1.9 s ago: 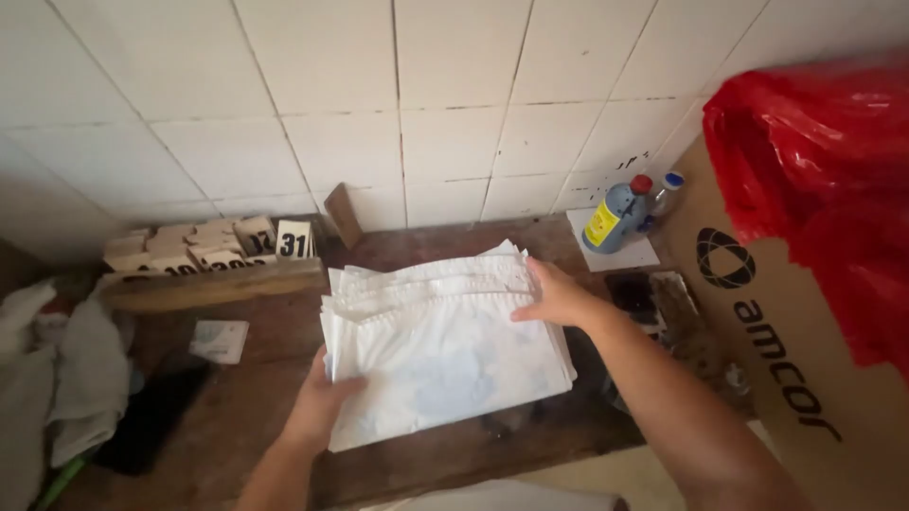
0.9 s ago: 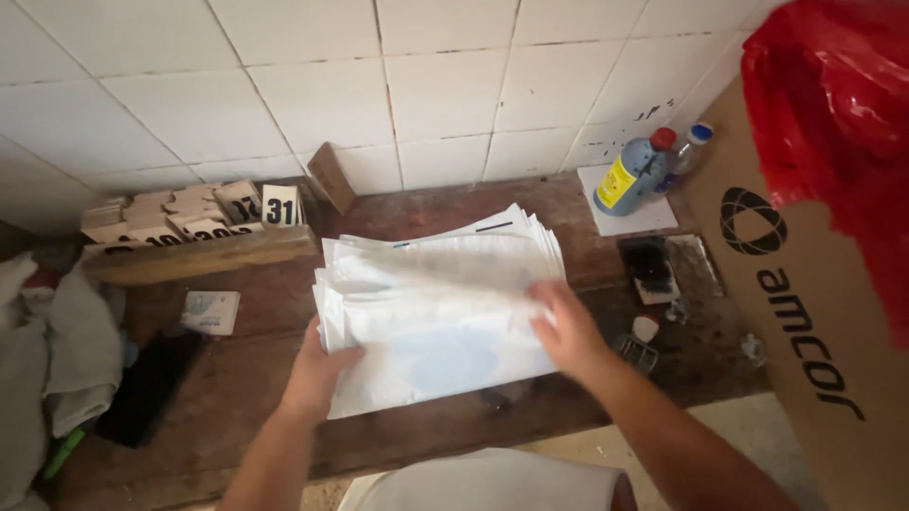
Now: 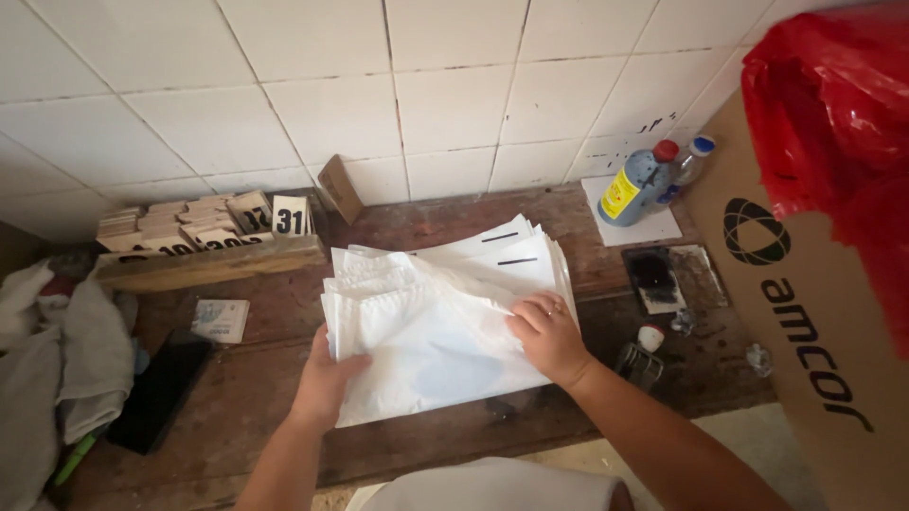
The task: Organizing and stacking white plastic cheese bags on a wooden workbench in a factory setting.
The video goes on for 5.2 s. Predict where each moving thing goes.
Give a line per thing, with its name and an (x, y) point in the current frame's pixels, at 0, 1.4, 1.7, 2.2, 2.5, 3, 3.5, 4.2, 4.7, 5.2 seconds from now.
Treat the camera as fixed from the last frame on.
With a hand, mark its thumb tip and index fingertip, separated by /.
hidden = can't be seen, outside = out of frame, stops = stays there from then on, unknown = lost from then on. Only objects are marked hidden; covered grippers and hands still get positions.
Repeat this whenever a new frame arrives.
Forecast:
large stack of white printed cheese bags: (447, 326) (458, 305) (458, 323) (460, 321) (452, 322) stops
single white cheese bag: hidden hidden hidden hidden hidden hidden hidden (473, 335) (488, 348) (477, 345)
left hand: (366, 356)/(345, 322) (364, 254)/(352, 231) (371, 280)/(346, 250) (490, 450)/(491, 423) (496, 456)/(493, 414) (494, 453)/(496, 409) (499, 467)/(494, 409) (464, 392)/(457, 391) (478, 407)/(475, 415) (470, 398)/(481, 383)
right hand: (514, 316)/(511, 322) (578, 403)/(552, 402) (571, 391)/(551, 391) (577, 412)/(568, 401) (569, 409)/(557, 398) (572, 407)/(562, 396) (565, 396)/(562, 395) (583, 352)/(585, 345) (538, 405)/(554, 324) (573, 404)/(569, 398)

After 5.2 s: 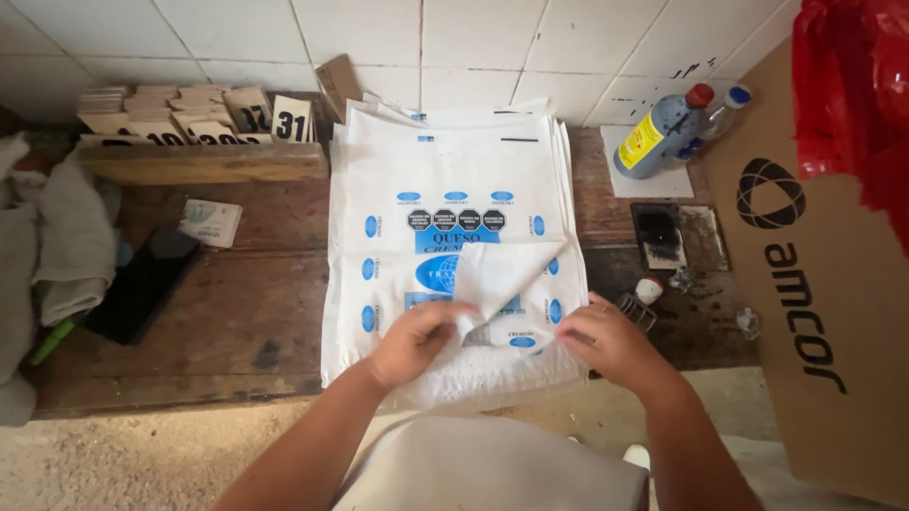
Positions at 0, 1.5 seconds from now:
left hand: (462, 324)/(475, 310) (430, 303)/(439, 283)
right hand: (562, 343)/(558, 337) (542, 348)/(536, 338)

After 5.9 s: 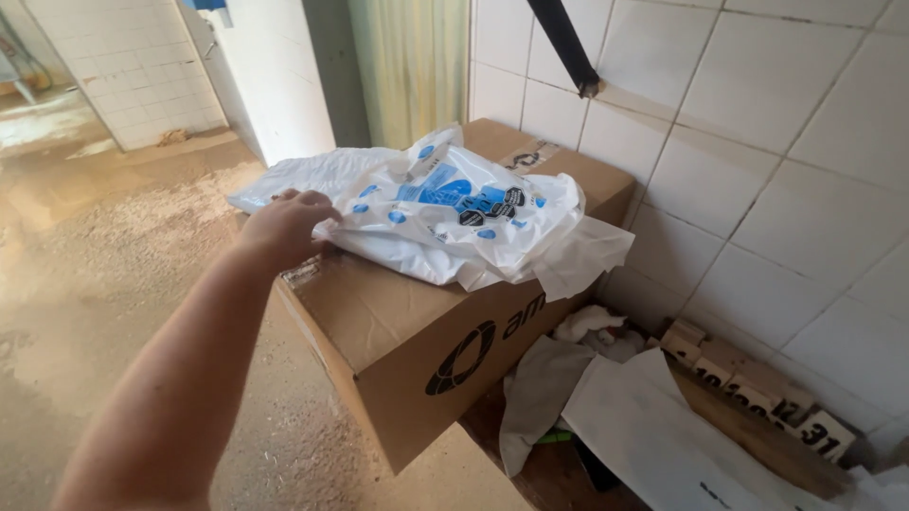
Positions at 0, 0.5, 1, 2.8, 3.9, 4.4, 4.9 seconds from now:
loose bunch of white printed cheese bags: (419, 206) (427, 199) (372, 222) (564, 388) outside outside outside
left hand: (330, 249)/(339, 225) (320, 203)/(324, 187) (264, 123)/(263, 76) (601, 228)/(607, 200) outside outside outside

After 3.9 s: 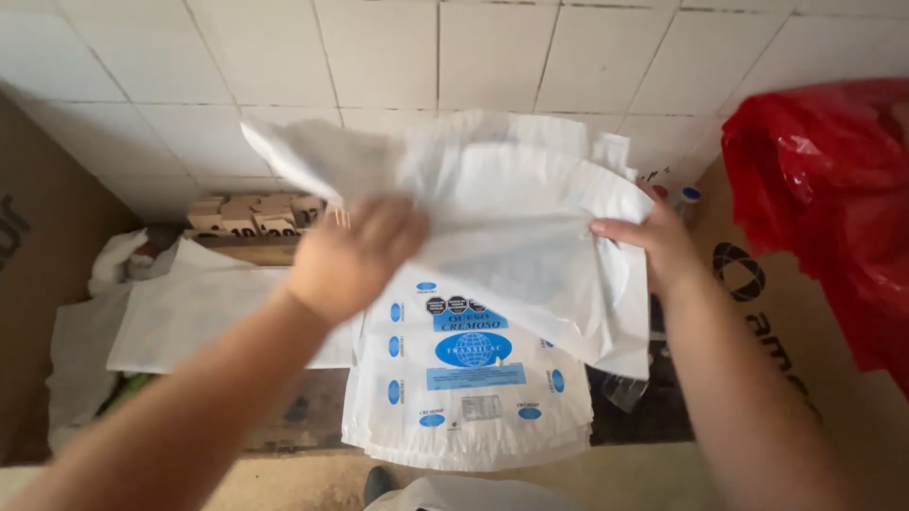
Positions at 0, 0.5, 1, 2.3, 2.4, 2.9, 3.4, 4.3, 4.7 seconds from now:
loose bunch of white printed cheese bags: (497, 227) (462, 308) (462, 309) (469, 305) (469, 304) (451, 301) (441, 357) (443, 370) (446, 353)
left hand: (404, 232)/(417, 223) (424, 368)/(425, 328) (444, 370)/(445, 336) (445, 377)/(445, 343) (444, 377)/(444, 342) (395, 321)/(403, 313) (321, 416)/(372, 387) (376, 476)/(383, 460) (374, 477)/(380, 442)
right hand: (580, 237)/(607, 179) (553, 265)/(570, 235) (512, 263)/(533, 255) (528, 269)/(550, 250) (519, 270)/(542, 243) (491, 295)/(496, 307) (465, 477)/(467, 477) (522, 334)/(522, 324) (485, 433)/(471, 391)

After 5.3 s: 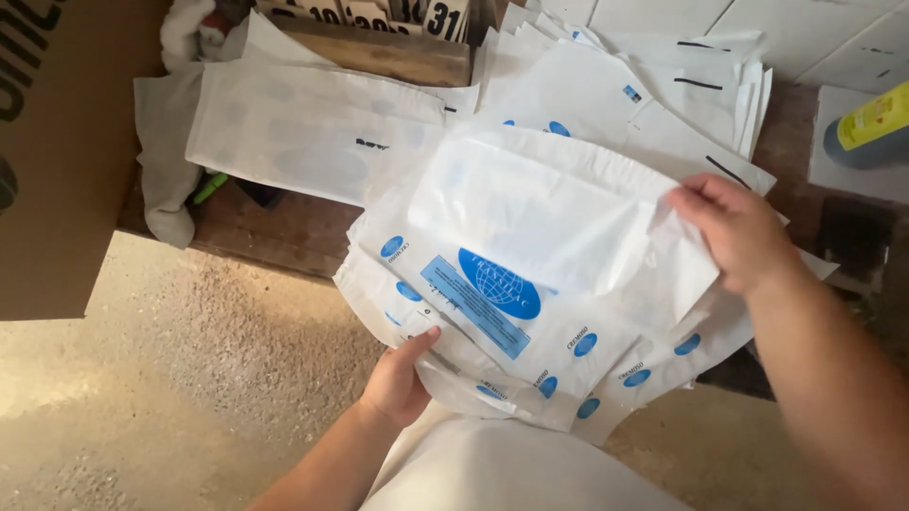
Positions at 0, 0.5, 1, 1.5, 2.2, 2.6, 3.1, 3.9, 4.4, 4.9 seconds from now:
left hand: (434, 331)/(439, 300) (439, 327)/(444, 298) (449, 322)/(447, 287) (440, 304)/(438, 274) (420, 302)/(422, 278) (423, 303)/(424, 278) (443, 332)/(440, 292) (417, 322)/(424, 304) (446, 318)/(439, 289) (444, 316)/(442, 290)
right hand: (676, 196)/(669, 199) (650, 229)/(642, 222) (557, 394)/(537, 394) (525, 326)/(536, 302) (619, 209)/(628, 177) (502, 360)/(512, 287) (528, 302)/(517, 284) (881, 87)/(894, 58) (691, 314)/(691, 298) (598, 320)/(600, 358)

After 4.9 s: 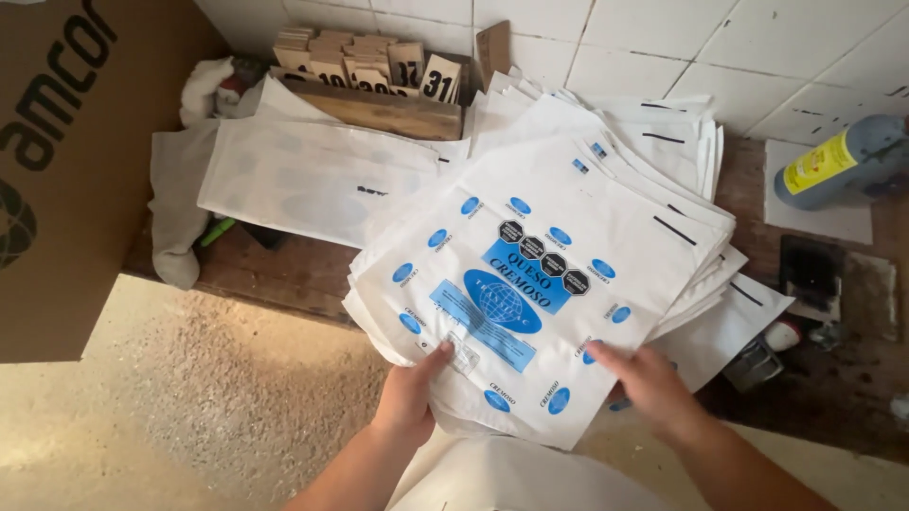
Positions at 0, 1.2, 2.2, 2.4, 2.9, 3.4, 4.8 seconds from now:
loose bunch of white printed cheese bags: (533, 277) (580, 310) (594, 309) (579, 315) (575, 306) (578, 257) (531, 245)
left hand: (448, 344)/(443, 322) (510, 326)/(499, 307) (515, 297)/(519, 273) (478, 333)/(483, 315) (474, 356)/(478, 322) (441, 332)/(446, 277) (429, 279)/(409, 275)
right hand: (590, 347)/(594, 384) (685, 403)/(641, 397) (731, 343)/(693, 329) (732, 306)/(698, 294) (700, 314)/(700, 298) (726, 247)/(747, 224) (588, 363)/(578, 362)

